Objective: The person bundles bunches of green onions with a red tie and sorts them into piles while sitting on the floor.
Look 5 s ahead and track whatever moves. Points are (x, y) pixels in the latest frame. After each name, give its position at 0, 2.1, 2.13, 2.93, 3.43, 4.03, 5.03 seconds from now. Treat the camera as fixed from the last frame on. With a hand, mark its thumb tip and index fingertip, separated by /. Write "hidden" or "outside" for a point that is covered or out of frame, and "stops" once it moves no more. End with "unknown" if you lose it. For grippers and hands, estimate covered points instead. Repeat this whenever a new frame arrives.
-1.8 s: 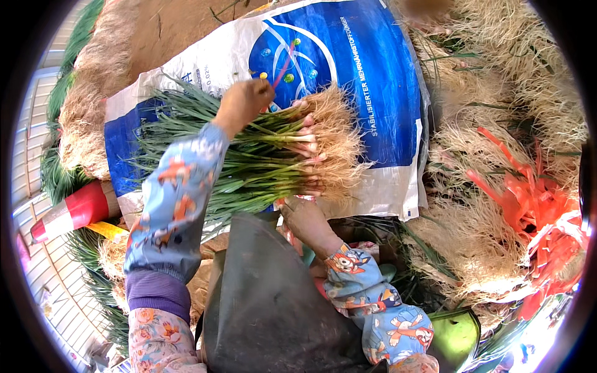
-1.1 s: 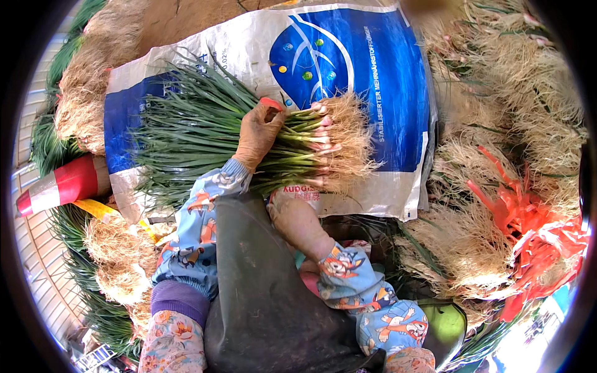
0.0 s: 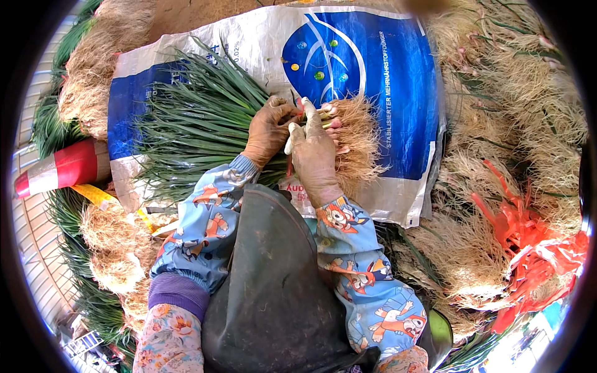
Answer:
red plastic tie: (295, 117) (298, 141) (298, 141) (292, 136) (295, 138) (295, 134) (288, 122)
left hand: (299, 119)/(300, 109) (297, 146)/(304, 142) (298, 145)/(305, 142) (299, 136)/(304, 145) (294, 136)/(295, 132) (298, 136)/(296, 132) (301, 124)/(299, 135)
right hand: (293, 130)/(297, 116) (306, 127)/(306, 121) (305, 126)/(306, 121) (306, 129)/(311, 133) (314, 143)/(323, 142) (294, 150)/(295, 150) (284, 143)/(291, 142)

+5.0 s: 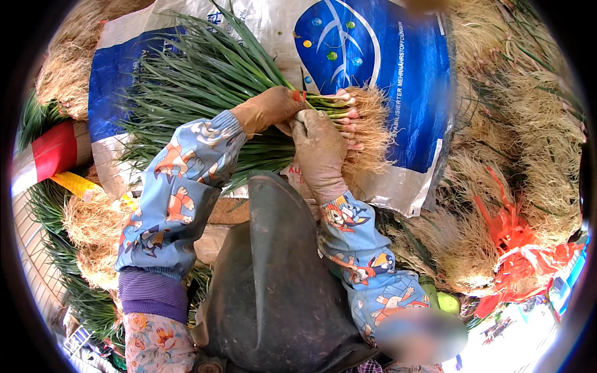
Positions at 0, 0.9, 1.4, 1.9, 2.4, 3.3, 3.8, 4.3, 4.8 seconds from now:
red plastic tie: (298, 103) (301, 110) (301, 112) (299, 113) (296, 117) (304, 109) (302, 112) (303, 105) (316, 112)
left hand: (312, 106)/(307, 117) (310, 108)/(308, 120) (306, 120)/(305, 120) (302, 122)/(299, 119) (302, 121)/(299, 119) (293, 130)/(294, 126) (314, 140)/(309, 142) (306, 132)/(305, 140) (295, 118)/(299, 131)
right hand: (295, 125)/(302, 125) (305, 123)/(312, 116) (308, 121)/(315, 114) (303, 127)/(307, 112) (303, 125)/(308, 119) (314, 82)/(318, 84) (289, 84)/(285, 88) (312, 79)/(300, 82) (329, 80)/(319, 85)

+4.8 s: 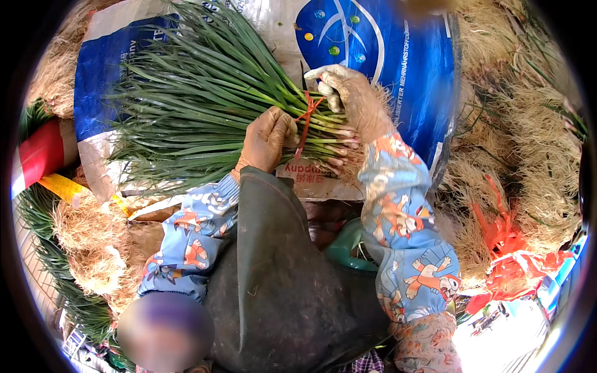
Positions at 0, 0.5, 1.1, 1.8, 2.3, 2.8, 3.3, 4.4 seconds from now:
large bundle of green onions: (254, 107) (254, 107) (254, 107) (254, 107) (264, 104) (260, 109) (248, 111) (318, 92)
red plastic tie: (310, 110) (298, 115) (299, 111) (296, 115) (306, 107) (300, 111) (292, 104) outside
left hand: (288, 116)/(291, 130) (284, 120)/(287, 131) (284, 124)/(287, 136) (297, 131)/(295, 139) (298, 132)/(298, 149) (290, 140)/(287, 162) (280, 133)/(286, 153) (301, 82)/(303, 44)
right hand: (325, 76)/(313, 80) (294, 102)/(310, 100) (316, 99)/(324, 100) (294, 92)/(303, 94) (301, 82)/(311, 78) (286, 79)/(291, 76) (292, 75)/(301, 73) (301, 12)/(293, 29)

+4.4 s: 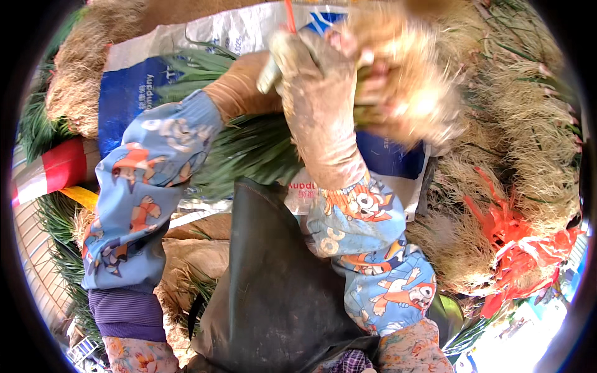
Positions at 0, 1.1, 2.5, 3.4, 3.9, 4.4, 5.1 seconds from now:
large bundle of green onions: (294, 107) (263, 108) (273, 86) (273, 87) (275, 77) (280, 77) (271, 86)
red plastic tie: (290, 21) (239, 118) (243, 111) (237, 109) (243, 105) (244, 101) (235, 107)
left hand: (290, 104)/(291, 73) (256, 178)/(252, 164) (236, 131)/(214, 102) (231, 115)/(216, 90) (240, 116)/(220, 87) (235, 104)/(222, 83) (227, 101)/(218, 88)
right hand: (268, 52)/(267, 64) (226, 127)/(226, 147) (246, 149)/(246, 145) (247, 160)/(248, 159) (309, 137)/(304, 122) (242, 134)/(243, 135) (218, 132)/(225, 139)

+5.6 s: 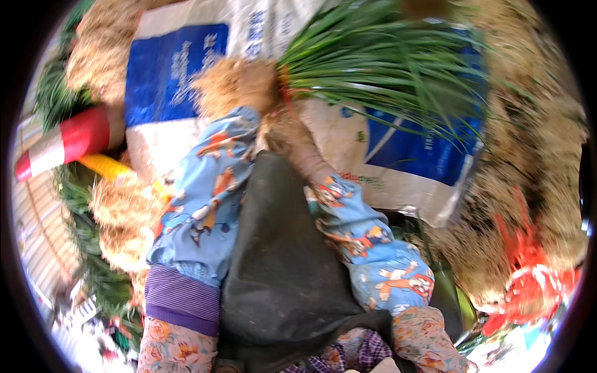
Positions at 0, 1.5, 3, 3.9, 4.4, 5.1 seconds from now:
large bundle of green onions: (326, 73) (339, 62) (113, 285) (111, 305) stops
red plastic tie: (285, 86) (322, 91) (110, 281) (108, 312) stops
left hand: (272, 87)/(263, 66) (299, 87)/(290, 74) (122, 271)/(126, 268) (120, 299)/(120, 299) (174, 240)/(180, 234) (277, 175)/(285, 167)
right hand: (263, 132)/(267, 130) (321, 134)/(316, 132) (176, 259)/(175, 239) (284, 279)/(286, 263) (314, 254)/(320, 235) (509, 311)/(515, 307)

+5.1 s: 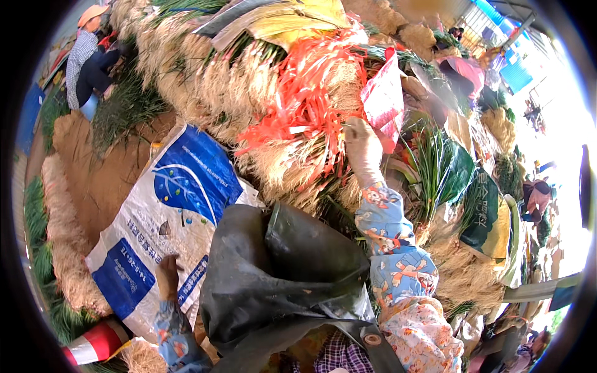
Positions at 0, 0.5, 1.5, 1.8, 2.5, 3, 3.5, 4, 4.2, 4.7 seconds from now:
red plastic tie: hidden (334, 130) (114, 173) (152, 184) (186, 211) (192, 209) (192, 209) (192, 209) (192, 209) hidden
small bunch of green onions: (429, 186) (429, 186) (429, 186) (429, 186) (429, 186) (429, 186) (429, 186) (429, 186) (431, 197) (429, 167)
left hand: (174, 259)/(177, 256) (333, 85)/(340, 64) (105, 155)/(121, 141) (140, 168)/(148, 167) (190, 219)/(193, 223) (176, 237)/(174, 238) (211, 285)/(209, 287) (194, 276)/(192, 277) (208, 208)/(205, 214) (348, 159)/(335, 148)
right hand: (346, 128)/(349, 119) (333, 135)/(331, 130) (150, 182)/(145, 180) (194, 215)/(193, 213) (229, 210)/(225, 206) (243, 221)/(244, 223) (323, 192)/(323, 187) (423, 239)/(427, 235) (411, 218)/(428, 218) (418, 171)/(414, 171)

